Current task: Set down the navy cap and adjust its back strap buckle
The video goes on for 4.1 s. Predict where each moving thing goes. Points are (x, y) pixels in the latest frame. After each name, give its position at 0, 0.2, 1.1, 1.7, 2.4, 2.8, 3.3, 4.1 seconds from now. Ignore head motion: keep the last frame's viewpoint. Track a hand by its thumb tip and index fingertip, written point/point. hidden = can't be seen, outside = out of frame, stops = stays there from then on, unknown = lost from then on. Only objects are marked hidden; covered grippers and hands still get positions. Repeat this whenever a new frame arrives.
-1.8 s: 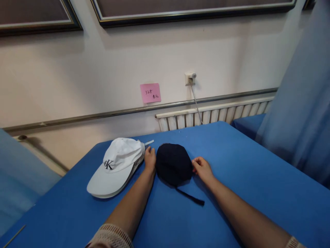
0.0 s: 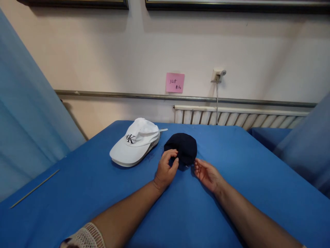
left hand: (176, 160)/(178, 157) (174, 165)/(182, 160) (186, 166)/(189, 165) (184, 163)/(185, 152) (188, 168)/(193, 161) (185, 168)/(190, 165) (184, 181)/(187, 181) (186, 171)/(185, 170)
right hand: (197, 160)/(197, 160) (195, 162)/(195, 161) (194, 162)/(195, 162) (200, 159)/(200, 153) (201, 161)/(203, 159) (195, 171)/(190, 168) (191, 180)/(190, 174) (194, 177)/(193, 175)

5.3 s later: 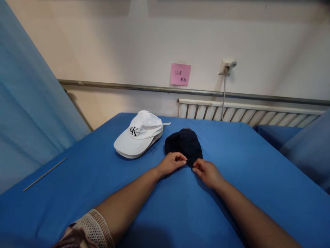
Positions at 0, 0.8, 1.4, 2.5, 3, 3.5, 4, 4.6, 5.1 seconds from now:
left hand: (188, 163)/(187, 162) (190, 160)/(188, 161) (190, 160)/(188, 161) (192, 163)/(189, 163) (190, 162)/(187, 164) (193, 163)/(190, 164) (193, 169)/(195, 162) (190, 166)/(192, 162) (187, 165)/(189, 162)
right hand: (194, 169)/(194, 168) (200, 158)/(199, 155) (200, 159)/(200, 156) (198, 160)/(197, 158) (196, 161)/(196, 159) (195, 162)/(194, 160) (197, 161)/(195, 159) (194, 160)/(196, 164) (198, 160)/(201, 163)

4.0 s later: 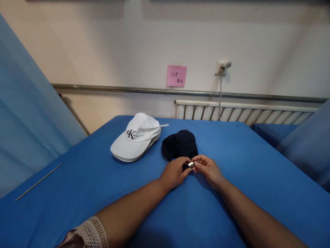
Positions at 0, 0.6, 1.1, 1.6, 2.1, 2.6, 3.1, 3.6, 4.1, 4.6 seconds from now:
left hand: (191, 170)/(193, 163) (188, 167)/(190, 164) (185, 167)/(187, 163) (183, 168)/(184, 166) (188, 166)/(188, 161) (189, 160)/(181, 154) stops
right hand: (195, 163)/(193, 161) (192, 162)/(194, 166) (196, 161)/(199, 164) (196, 160)/(198, 163) (192, 162)/(194, 165) (190, 162)/(192, 165) (194, 160)/(196, 163) stops

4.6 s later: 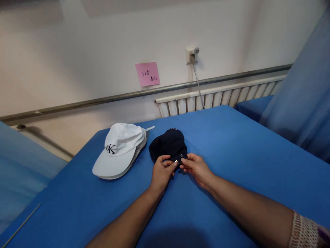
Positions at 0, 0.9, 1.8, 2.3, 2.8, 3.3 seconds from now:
left hand: (178, 162)/(170, 158) (181, 168)/(183, 159) (170, 161)/(173, 158) (176, 167)/(178, 162) (175, 167)/(178, 164) (183, 177)/(189, 171)
right hand: (181, 159)/(184, 161) (186, 153)/(188, 152) (178, 170)/(178, 161) (180, 164)/(179, 168) (179, 161)/(184, 168) (183, 158)/(187, 163)

